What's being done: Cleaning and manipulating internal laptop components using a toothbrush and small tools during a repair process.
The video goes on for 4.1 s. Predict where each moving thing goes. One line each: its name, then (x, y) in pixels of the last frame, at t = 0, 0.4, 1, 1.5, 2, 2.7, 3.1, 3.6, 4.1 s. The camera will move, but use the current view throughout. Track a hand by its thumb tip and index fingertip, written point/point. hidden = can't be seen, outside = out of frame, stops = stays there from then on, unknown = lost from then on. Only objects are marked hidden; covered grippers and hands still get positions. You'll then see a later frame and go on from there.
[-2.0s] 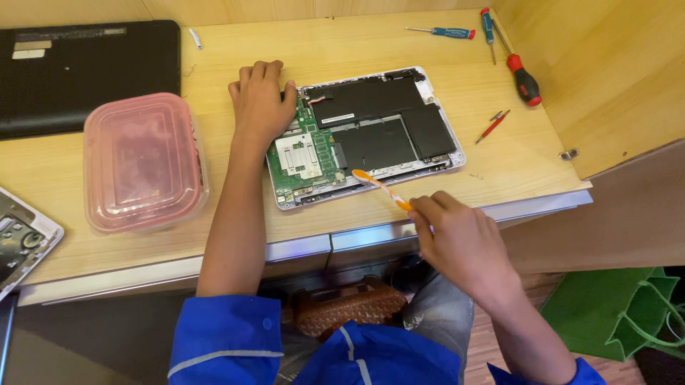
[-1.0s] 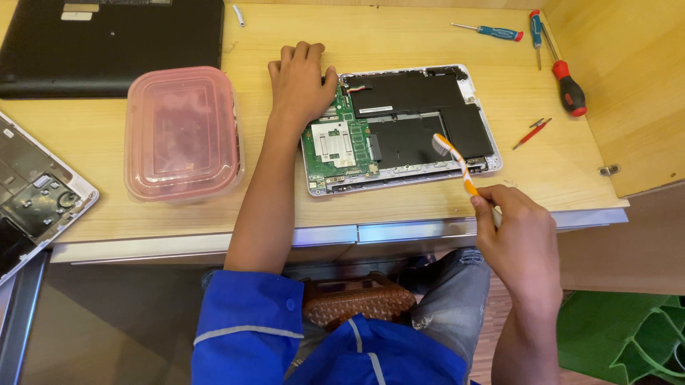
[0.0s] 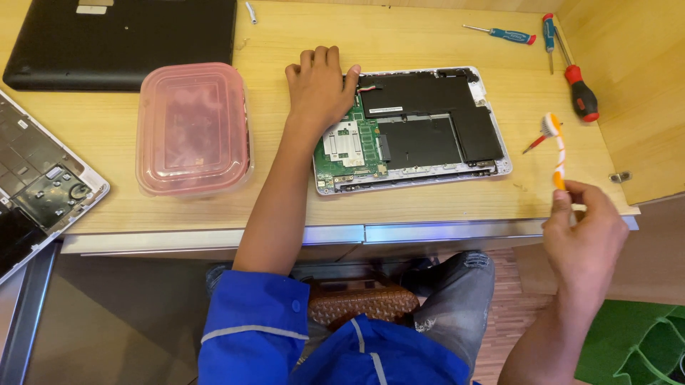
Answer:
orange and white toothbrush: (559, 178) (596, 151) (568, 119) stops
red tweezers: (537, 141) (537, 141) (537, 141) (532, 118) (429, 63) hidden hidden hidden hidden
left hand: (355, 65)/(335, 55) (356, 54)/(338, 54) (329, 29)/(328, 33) (313, 24)/(315, 31) (309, 27)/(310, 36) (318, 29)/(314, 42) (318, 35)/(315, 46) (319, 37)/(315, 47) (294, 21)/(301, 34)
right hand: (564, 197)/(564, 185) (605, 172)/(616, 146) (557, 119)/(576, 123) (533, 127)/(546, 111) (414, 90)/(436, 55) (330, 44)/(342, 85) (327, 51)/(339, 89) (308, 48)/(329, 84) (321, 41)/(334, 78)

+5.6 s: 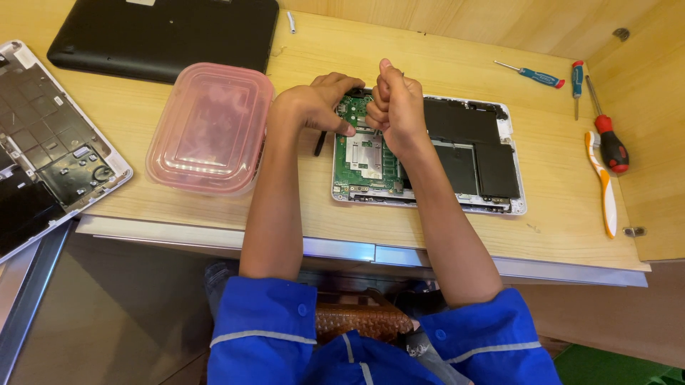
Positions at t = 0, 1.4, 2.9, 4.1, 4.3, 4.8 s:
red tweezers: hidden (393, 74) (424, 54) stops
left hand: (348, 135)/(361, 84) (354, 134)/(359, 85) (345, 102)/(359, 88) stops
right hand: (382, 60)/(395, 97) (381, 82)/(381, 51) (412, 59)/(426, 37) (411, 59)/(422, 40) stops

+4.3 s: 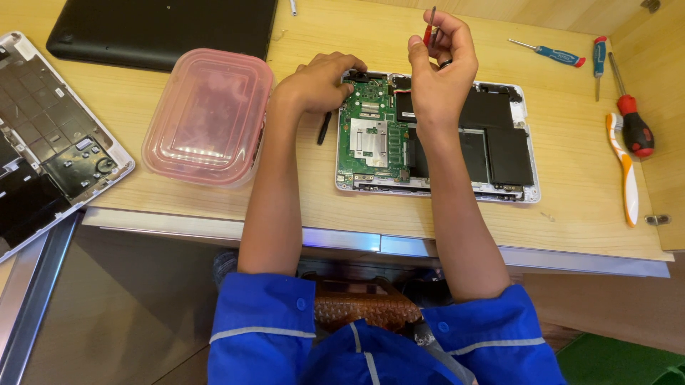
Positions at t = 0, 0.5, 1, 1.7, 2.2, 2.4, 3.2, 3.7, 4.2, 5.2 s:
left hand: (348, 88)/(364, 71) (348, 87)/(365, 71) (347, 87)/(364, 71) (340, 86)/(363, 72) (339, 85)/(364, 71) (339, 86)/(364, 71) (339, 85)/(364, 71) (341, 86)/(364, 71) (340, 85)/(364, 71) (332, 88)/(364, 72)

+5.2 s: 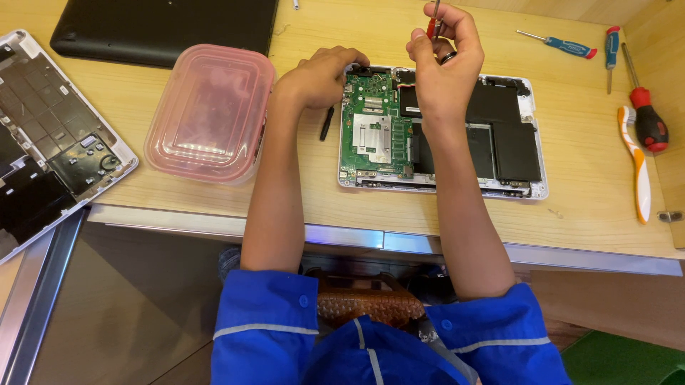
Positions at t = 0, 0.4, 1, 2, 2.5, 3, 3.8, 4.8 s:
red tweezers: (432, 27) (431, 28) (431, 27) (542, 97) (541, 90) hidden hidden (548, 96)
open white laptop with exposed circuit board: (441, 132) (441, 132) (441, 132) (461, 140) (458, 140) (490, 128) (528, 169) (503, 138)
left hand: (333, 83)/(366, 67) (333, 83)/(367, 67) (336, 76)/(362, 68) (372, 27)/(376, 31) (400, 73)/(371, 90) (425, 39)/(414, 47) (458, 142)/(469, 87) (444, 80)/(449, 35)
right hand: (420, 30)/(427, 11) (418, 32)/(425, 11) (419, 35)/(419, 17) (532, 91)/(546, 95) (530, 83)/(547, 88) (533, 82)/(534, 88) (519, 100)/(511, 94) (527, 93)/(520, 86)

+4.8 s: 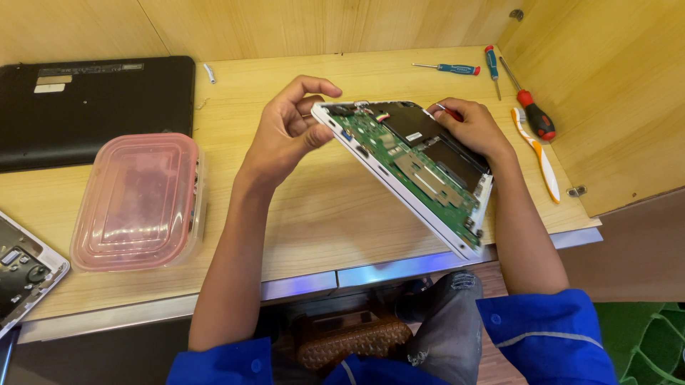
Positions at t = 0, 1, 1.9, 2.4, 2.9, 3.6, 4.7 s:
open white laptop with exposed circuit board: (417, 160) (384, 155) stops
left hand: (337, 131)/(337, 90) (301, 122)/(287, 123) (306, 139)/(285, 126) (303, 164)/(293, 122) (300, 169)/(290, 118) (302, 171)/(291, 120) (302, 167)/(295, 122)
right hand: (434, 114)/(427, 109) (453, 113)/(456, 110) (451, 117)/(453, 112) stops

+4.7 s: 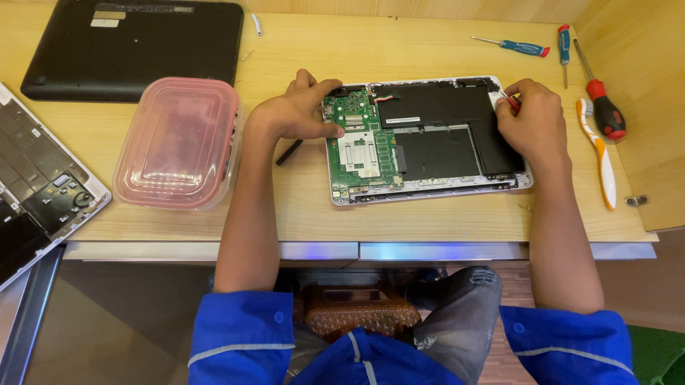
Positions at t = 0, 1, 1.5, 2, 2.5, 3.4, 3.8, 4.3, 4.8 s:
red tweezers: (513, 102) (515, 102) (524, 87) (514, 84) (500, 76) (502, 86) stops
left hand: (340, 135)/(339, 87) (340, 134)/(342, 87) (341, 134)/(341, 86) (341, 133)/(341, 85) (344, 115)/(344, 82) (387, 107)/(388, 76) (407, 130)/(396, 82) (408, 129)/(394, 82) (328, 84)/(352, 76)
right hand: (506, 103)/(509, 98) (507, 102)/(509, 97) (525, 94)/(517, 70) (512, 86)/(511, 61) (505, 83)/(493, 69) (500, 88)/(493, 76) (497, 93)/(498, 78) (501, 91)/(502, 79) (506, 91)/(502, 76)

